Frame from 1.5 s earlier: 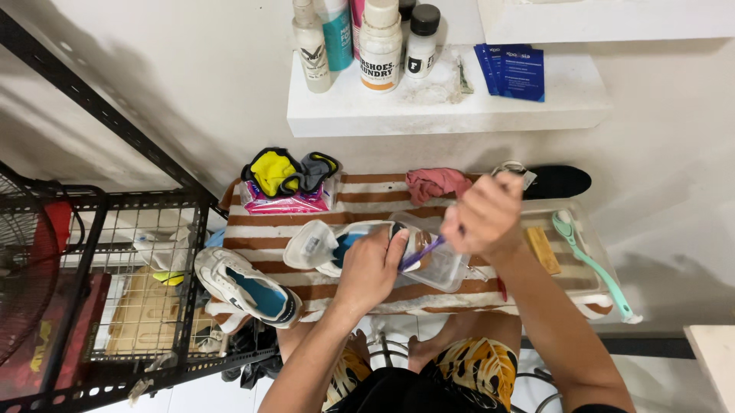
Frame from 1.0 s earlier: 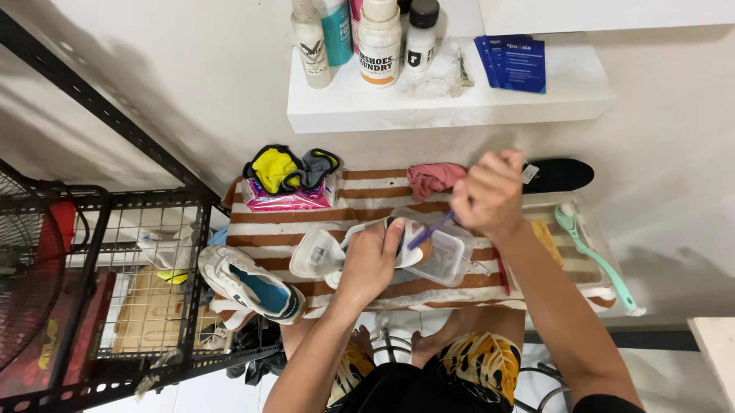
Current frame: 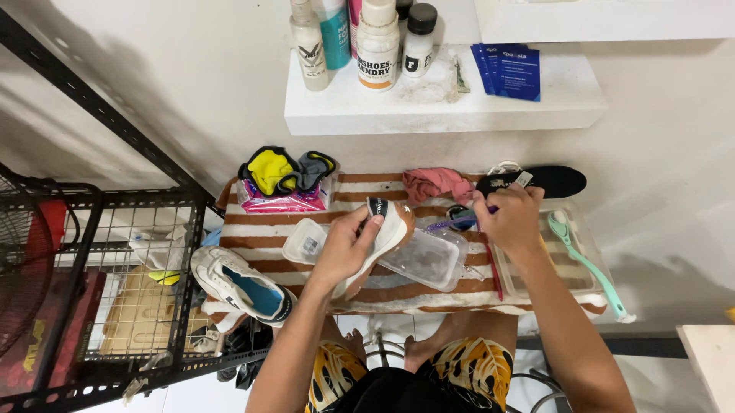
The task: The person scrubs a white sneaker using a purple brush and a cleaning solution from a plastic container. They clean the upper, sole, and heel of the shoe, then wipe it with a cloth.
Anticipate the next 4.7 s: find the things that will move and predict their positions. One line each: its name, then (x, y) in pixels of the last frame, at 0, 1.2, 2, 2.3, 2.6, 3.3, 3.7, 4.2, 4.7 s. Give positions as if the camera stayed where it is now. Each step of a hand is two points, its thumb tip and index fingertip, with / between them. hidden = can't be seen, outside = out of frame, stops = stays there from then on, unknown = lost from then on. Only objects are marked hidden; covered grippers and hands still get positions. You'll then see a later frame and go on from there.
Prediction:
white sneaker: (374, 243) (381, 257) (390, 263) (393, 265) (394, 270) (395, 262) stops
purple toothbrush: (458, 221) (439, 223) (424, 247) (438, 234) (446, 223) (449, 216) (430, 238) (443, 230) (452, 214)
left hand: (381, 223)/(380, 238) (404, 248)/(389, 267) (413, 239)/(404, 258) (410, 240)/(406, 259) (404, 239)/(403, 258) (405, 231)/(403, 252) (411, 235)/(405, 255) (414, 237)/(410, 257) (409, 232)/(405, 252)
right hand: (478, 202)/(492, 223) (458, 186)/(469, 205) (433, 213)/(447, 230) (458, 200)/(465, 213) (468, 187)/(481, 210) (476, 182)/(482, 201) (455, 206)/(461, 216) (466, 197)/(472, 212) (480, 184)/(481, 200)

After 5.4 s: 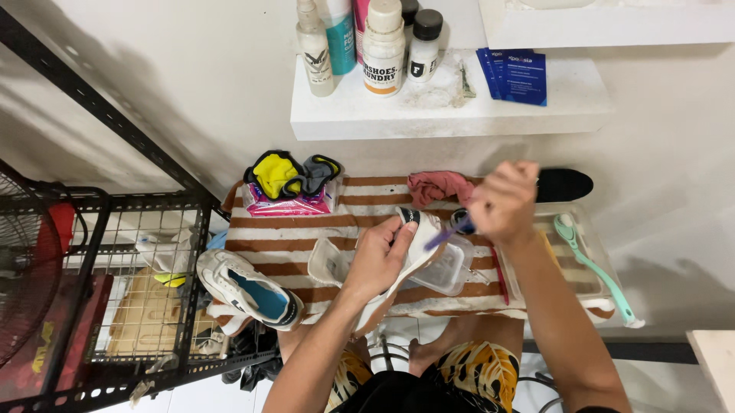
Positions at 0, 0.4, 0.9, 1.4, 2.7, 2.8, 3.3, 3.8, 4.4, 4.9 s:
white sneaker: (397, 265) (397, 260) (399, 259) (386, 228) (391, 246) (392, 244) (392, 245) (392, 246) (382, 247) (383, 247)
purple toothbrush: (451, 229) (434, 252) (431, 253) (439, 244) (438, 218) (438, 215) (437, 208) (431, 225) (427, 238) (418, 249)
left hand: (411, 232)/(410, 252) (422, 243)/(413, 263) (419, 246)/(409, 268) (386, 233)/(387, 249) (400, 231)/(400, 253) (399, 231)/(399, 254) (397, 233)/(395, 254) (399, 232)/(396, 257) (400, 232)/(397, 254) (399, 228)/(400, 250)
right hand: (480, 197)/(482, 213) (454, 215)/(465, 231) (449, 213)/(457, 230) (443, 225)/(455, 234) (458, 188)/(470, 209) (456, 184)/(467, 207) (460, 177)/(470, 199) (454, 187)/(465, 209) (448, 200)/(461, 218) (439, 215)/(450, 233)

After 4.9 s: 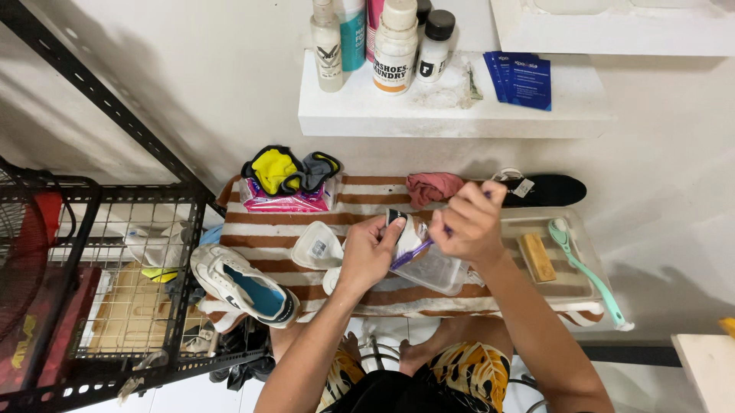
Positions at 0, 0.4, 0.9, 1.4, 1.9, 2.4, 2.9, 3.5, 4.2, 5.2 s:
purple toothbrush: (420, 248) (435, 225) (416, 242) (415, 243) (440, 229) (443, 235) (447, 229) (436, 263) (435, 257) (413, 254)
left hand: (401, 227)/(401, 249) (403, 228)/(404, 248) (393, 222)/(395, 243) (397, 232)/(398, 253) (405, 251)/(396, 274) (411, 259)/(395, 281) (409, 264)/(399, 280) (412, 278)/(401, 284) (416, 265)/(400, 280) (394, 224)/(392, 252)
right hand: (442, 215)/(452, 233) (463, 192)/(473, 212) (448, 212)/(456, 229) (437, 212)/(449, 229) (455, 196)/(468, 223) (463, 195)/(475, 216) (462, 195)/(477, 220) (443, 225)/(460, 249) (462, 215)/(473, 234) (430, 223)/(441, 238)

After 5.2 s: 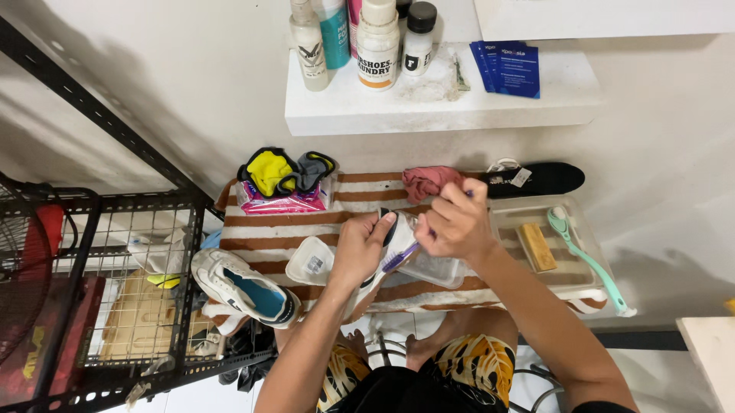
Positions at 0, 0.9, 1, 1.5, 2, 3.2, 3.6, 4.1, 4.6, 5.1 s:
white sneaker: (379, 255) (373, 252) (372, 254) (371, 254) (377, 256) (402, 238) (399, 238) (393, 238) (384, 250) (375, 259)
purple toothbrush: (410, 250) (402, 239) (416, 216) (416, 205) (449, 188) (444, 214) (440, 224) (417, 246) (418, 237) (418, 249)
left hand: (390, 221)/(390, 249) (385, 221)/(387, 245) (382, 219)/(384, 243) (379, 218)/(389, 239) (377, 223)/(385, 250) (396, 220)/(385, 260) (399, 221)/(387, 261) (392, 217)/(387, 260) (386, 245)/(380, 285) (380, 263)/(378, 304)
right hand: (426, 219)/(438, 233) (421, 208)/(430, 223) (439, 191)/(445, 202) (447, 176)/(451, 193) (478, 173)/(479, 195) (471, 186)/(484, 217) (471, 192)/(480, 219) (444, 213)/(453, 234) (438, 209)/(447, 236) (428, 232)/(442, 252)

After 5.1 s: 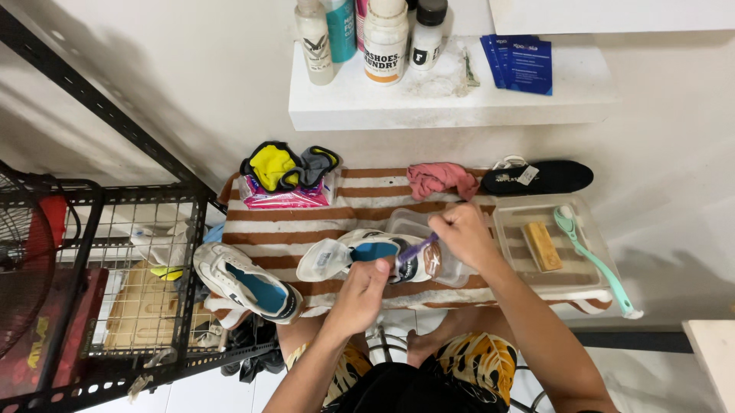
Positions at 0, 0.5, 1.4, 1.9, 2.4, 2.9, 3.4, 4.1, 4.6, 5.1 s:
white sneaker: (377, 256) (376, 259) (378, 239) (374, 237) (373, 234) (370, 234) (371, 234) (368, 236) (370, 233) (360, 220)
purple toothbrush: (420, 245) (417, 239) (436, 209) (425, 211) (432, 198) (429, 200) (427, 195) (420, 209) (447, 219) (448, 251)
left hand: (381, 260)/(379, 301) (381, 265)/(381, 304) (379, 204)/(394, 230) (394, 215)/(395, 208) (390, 208)/(383, 197) (390, 206)/(397, 199) (387, 213)/(394, 198) (367, 240)/(384, 196) (370, 241)/(378, 233) (345, 213)/(353, 201)
right hand: (430, 229)/(445, 249) (426, 232)/(446, 249) (466, 180)/(474, 199) (453, 185)/(459, 207) (465, 175)/(467, 190) (462, 178)/(466, 195) (455, 178)/(454, 191) (451, 191)/(453, 204) (471, 207)/(481, 228) (456, 247)/(468, 249)

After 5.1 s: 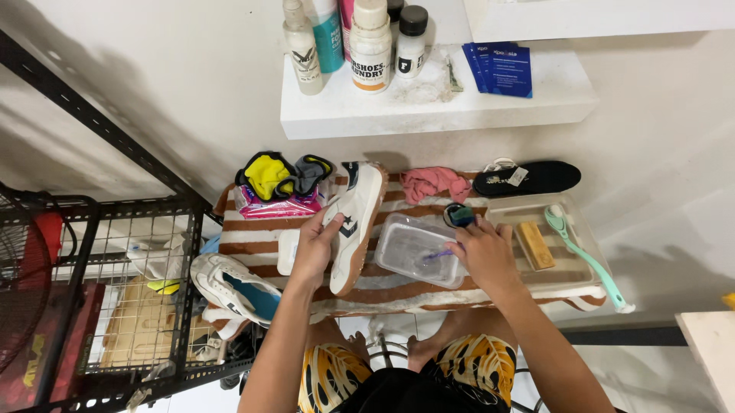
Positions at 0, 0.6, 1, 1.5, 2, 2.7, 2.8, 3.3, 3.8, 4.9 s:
white sneaker: (354, 226) (381, 253) (397, 256) (400, 252) (404, 258) (405, 254) (405, 253) (404, 253) (405, 252) (408, 267)
purple toothbrush: (442, 254) (433, 201) (413, 218) (414, 219) (418, 210) (415, 220) (423, 205) (422, 200) (426, 201) (411, 275)
left hand: (339, 220)/(346, 207) (352, 224)/(378, 222) (354, 224)/(387, 220) (351, 227)/(392, 221) (357, 227)/(406, 224) (368, 230)/(400, 219) (369, 230)/(398, 218) (369, 229)/(395, 216) (370, 230)/(395, 217) (391, 248)/(395, 224)
right hand: (450, 249)/(462, 251) (459, 181)/(466, 215) (438, 196)/(446, 223) (441, 191)/(448, 220) (445, 181)/(456, 210) (439, 190)/(450, 215) (451, 180)/(457, 205) (448, 179)/(453, 207) (454, 183)/(458, 214) (419, 236)/(435, 251)

